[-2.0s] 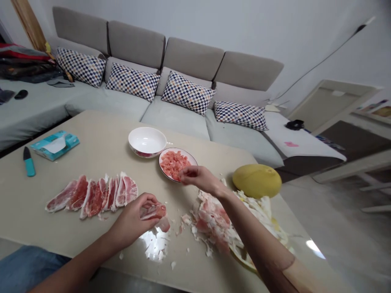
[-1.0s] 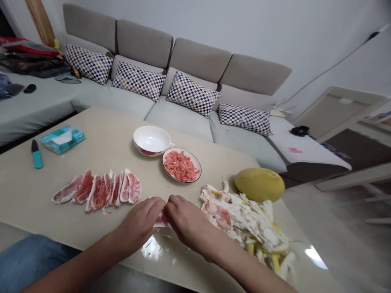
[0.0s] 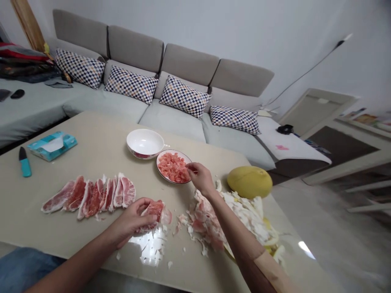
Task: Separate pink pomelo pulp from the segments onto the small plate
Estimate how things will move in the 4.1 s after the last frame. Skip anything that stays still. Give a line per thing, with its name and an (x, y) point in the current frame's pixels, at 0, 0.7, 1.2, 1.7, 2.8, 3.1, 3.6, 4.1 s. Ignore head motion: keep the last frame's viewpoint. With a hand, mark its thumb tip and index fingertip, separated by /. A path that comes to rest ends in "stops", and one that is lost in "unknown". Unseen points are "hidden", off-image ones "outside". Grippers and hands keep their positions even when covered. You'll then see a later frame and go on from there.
pink pomelo segment: (155, 213) (160, 225) (158, 227) (158, 227) (158, 227) (158, 227) (160, 225) (168, 243)
left hand: (158, 215)/(156, 205) (158, 227)/(165, 222) (178, 174)/(174, 167) (187, 165)/(187, 162) (173, 166)/(175, 166) (177, 160)/(182, 162) (163, 230)/(164, 217) (168, 248)/(167, 235)

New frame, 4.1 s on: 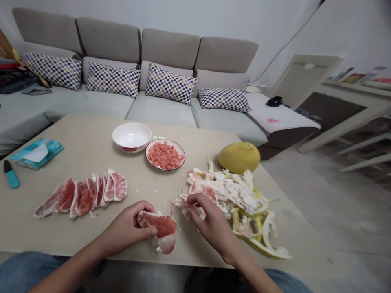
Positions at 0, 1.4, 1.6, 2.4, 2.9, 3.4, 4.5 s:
pink pomelo segment: (158, 226) (160, 246) (161, 246) (156, 233) (156, 229) (155, 226) (149, 218)
thin pale pomelo membrane: hidden hidden hidden (171, 231) (169, 224) (168, 228) (171, 218)
left hand: (156, 230)/(156, 219) (164, 242)/(167, 226) (163, 240)/(169, 225) (163, 226)/(160, 214) (162, 225)/(161, 204) (166, 228)/(161, 209) (155, 218)/(155, 200)
right hand: (188, 207)/(185, 208) (172, 240)/(172, 245) (170, 239)/(172, 244) (174, 227)/(180, 237) (173, 226)/(166, 216) (169, 221)/(171, 230) (179, 223)/(176, 208)

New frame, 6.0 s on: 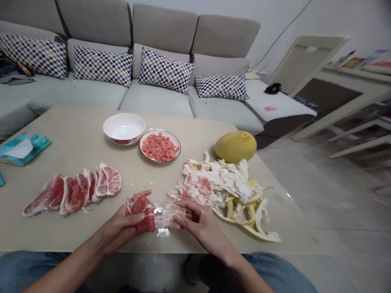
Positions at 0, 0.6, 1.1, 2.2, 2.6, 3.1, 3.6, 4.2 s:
pink pomelo segment: (142, 212) (147, 219) (155, 222) (153, 227) (136, 203) (146, 214) (149, 214) (153, 222)
thin pale pomelo membrane: (167, 216) (162, 223) (169, 230) (164, 236) (156, 267) (199, 184) (195, 186) (195, 186)
left hand: (146, 214)/(149, 191) (150, 212)/(154, 204) (152, 233)/(160, 211) (160, 234)/(164, 221) (147, 204)/(149, 198) (142, 198)/(155, 193) (151, 215)/(152, 191) (157, 232)/(155, 197)
right hand: (175, 214)/(172, 209) (166, 229)/(158, 221) (172, 218)/(171, 231) (167, 237)/(164, 242) (163, 259)/(160, 260) (208, 201)/(204, 181) (183, 210)/(180, 207) (169, 212)/(171, 221)

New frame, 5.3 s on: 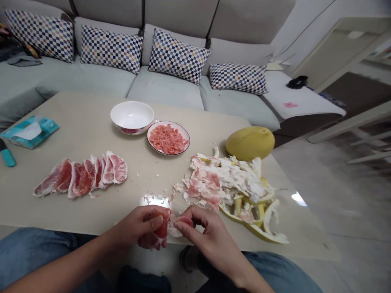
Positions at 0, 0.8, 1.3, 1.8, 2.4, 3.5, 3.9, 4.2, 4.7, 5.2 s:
pink pomelo segment: (155, 228) (155, 224) (156, 215) (160, 222) (158, 223) (150, 219) (137, 196) (128, 193) stops
small chunk of pink pomelo pulp: hidden hidden hidden hidden hidden (179, 207) (178, 206) (179, 202) (167, 207) (167, 210)
left hand: (166, 218)/(169, 226) (161, 209)/(172, 214) (166, 225)/(164, 210) (168, 235)/(167, 220) (169, 234)/(167, 225) (161, 230)/(159, 221) (145, 197)/(143, 200) (156, 206)/(157, 194) (167, 212)/(169, 202) (169, 217)/(168, 209)
right hand: (177, 220)/(185, 233) (218, 195)/(214, 197) (224, 188)/(221, 179) (168, 236)/(168, 217) (167, 229)/(166, 220) (183, 206)/(175, 207) (184, 203)/(174, 204) (185, 201)/(173, 201) (170, 211)/(167, 199) (168, 215)/(168, 214)

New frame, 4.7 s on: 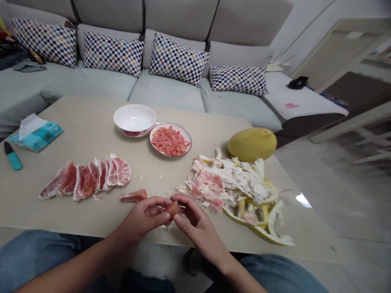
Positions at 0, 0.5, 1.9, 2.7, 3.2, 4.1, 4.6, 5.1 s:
small chunk of pink pomelo pulp: (172, 209) (171, 213) (173, 210) (171, 213) (168, 211) (166, 214) (178, 210) (170, 219)
left hand: (172, 214)/(173, 204) (173, 219)/(172, 211) (171, 212)/(171, 204) (171, 213)/(168, 211) (167, 212)/(167, 212) (160, 215)/(161, 218) (162, 209)/(162, 209) (171, 222)/(170, 220)
right hand: (175, 213)/(172, 201) (172, 217)/(173, 216) (174, 215)/(171, 208) (176, 211)/(172, 206) (172, 215)/(169, 209) (168, 216)/(167, 212) (178, 209)/(174, 202) (170, 220)/(170, 217)

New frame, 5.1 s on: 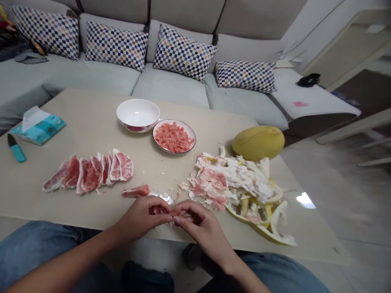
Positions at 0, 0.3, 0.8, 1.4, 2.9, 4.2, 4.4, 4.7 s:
small chunk of pink pomelo pulp: (173, 215) (173, 212) (187, 151) (191, 132) (181, 205) (178, 201) stops
left hand: (174, 218)/(173, 216) (173, 210)/(173, 215) (179, 152)/(174, 161) (180, 135)/(180, 139) (174, 189)/(186, 194) (178, 203)/(177, 202) (178, 205)/(178, 204) (178, 201)/(176, 201)
right hand: (173, 216)/(174, 213) (178, 214)/(176, 210) (185, 147)/(183, 150) (186, 129)/(185, 127) (184, 200)/(182, 201) (177, 205)/(178, 201) (178, 206)/(178, 204) (182, 202)/(180, 198)

